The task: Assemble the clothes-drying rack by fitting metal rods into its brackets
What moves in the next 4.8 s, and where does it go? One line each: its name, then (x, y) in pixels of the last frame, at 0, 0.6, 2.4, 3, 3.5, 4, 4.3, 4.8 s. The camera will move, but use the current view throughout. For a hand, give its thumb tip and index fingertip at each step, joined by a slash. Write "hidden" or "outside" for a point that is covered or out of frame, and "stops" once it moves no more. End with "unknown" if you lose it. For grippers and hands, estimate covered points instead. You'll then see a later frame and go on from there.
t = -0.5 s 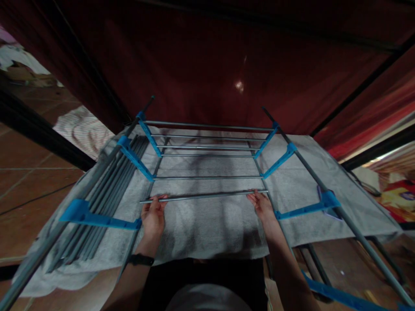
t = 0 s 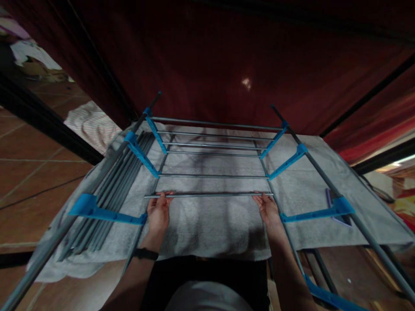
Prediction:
gray metal rod: (209, 194) (213, 196) (218, 196) (219, 195) (216, 194) stops
left hand: (164, 191)/(161, 198) (170, 193)/(165, 197) (165, 190)/(161, 199) (177, 185)/(174, 193) (177, 187)/(172, 194) (177, 187)/(170, 196) (182, 187)/(176, 194) (191, 190)/(186, 196)
right hand: (260, 191)/(264, 195) (262, 194)/(264, 195) (263, 197)/(275, 199) (264, 196)/(276, 199) (263, 197)/(274, 198) stops

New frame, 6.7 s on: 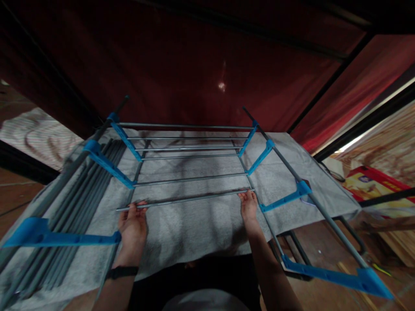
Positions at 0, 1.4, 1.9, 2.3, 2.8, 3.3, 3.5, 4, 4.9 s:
gray metal rod: (189, 199) (201, 198) (206, 199) (207, 199) (206, 193) (206, 194) (210, 194) (208, 199) (207, 197)
left hand: (137, 201)/(133, 208) (146, 203)/(141, 207) (145, 200)/(138, 206) (150, 200)/(144, 200) (158, 203)/(153, 189) (160, 210)/(164, 194) (163, 211)/(172, 201) (168, 211)/(173, 206) (147, 204)/(135, 201)

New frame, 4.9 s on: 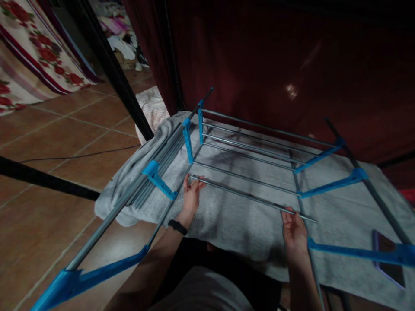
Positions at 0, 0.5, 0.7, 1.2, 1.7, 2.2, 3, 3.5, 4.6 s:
gray metal rod: (248, 197) (236, 190) (234, 190) (233, 189) (233, 189) (233, 189) (231, 189) (230, 188) (233, 192)
left hand: (199, 180)/(190, 173) (198, 177)/(195, 180) stops
right hand: (293, 211)/(295, 214) (282, 204)/(285, 208) (281, 202)/(284, 209) (279, 199)/(283, 207) (279, 198)/(284, 206) (285, 201)/(288, 208) (283, 202)/(285, 207) (282, 202)/(285, 209) (288, 205)/(292, 206)

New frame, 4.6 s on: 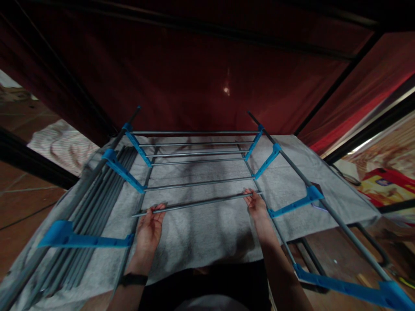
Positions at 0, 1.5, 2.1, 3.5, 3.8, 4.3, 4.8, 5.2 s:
gray metal rod: (200, 203) (206, 206) (211, 205) stops
left hand: (151, 206)/(154, 209) (127, 212)/(139, 208) (163, 209)/(158, 212) (163, 208)/(161, 212) stops
right hand: (249, 191)/(252, 191) (263, 192)/(262, 197) (253, 195)/(255, 195) stops

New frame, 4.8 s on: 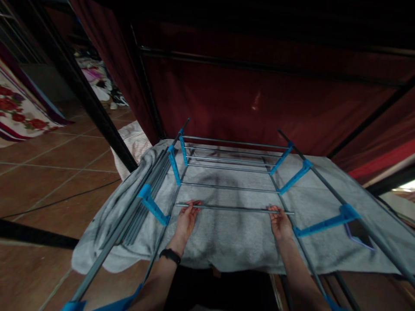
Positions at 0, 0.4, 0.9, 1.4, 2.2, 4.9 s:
gray metal rod: (234, 208) (234, 208) (234, 209) (235, 211) (236, 209) (241, 201)
left hand: (195, 200)/(192, 204) (195, 201)/(193, 204) (196, 200)/(193, 203) (194, 201)/(191, 203) (196, 204)/(191, 203) (218, 199)/(215, 206)

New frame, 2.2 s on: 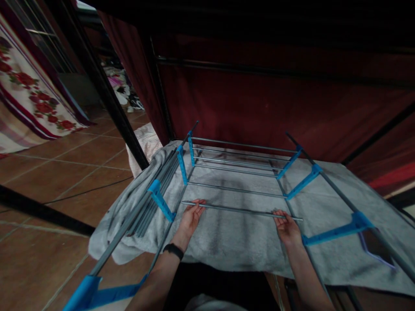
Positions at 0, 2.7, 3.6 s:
gray metal rod: (241, 211) (245, 203) (233, 204)
left hand: (201, 203)/(196, 202) (222, 199)/(219, 206) (220, 209)/(228, 206)

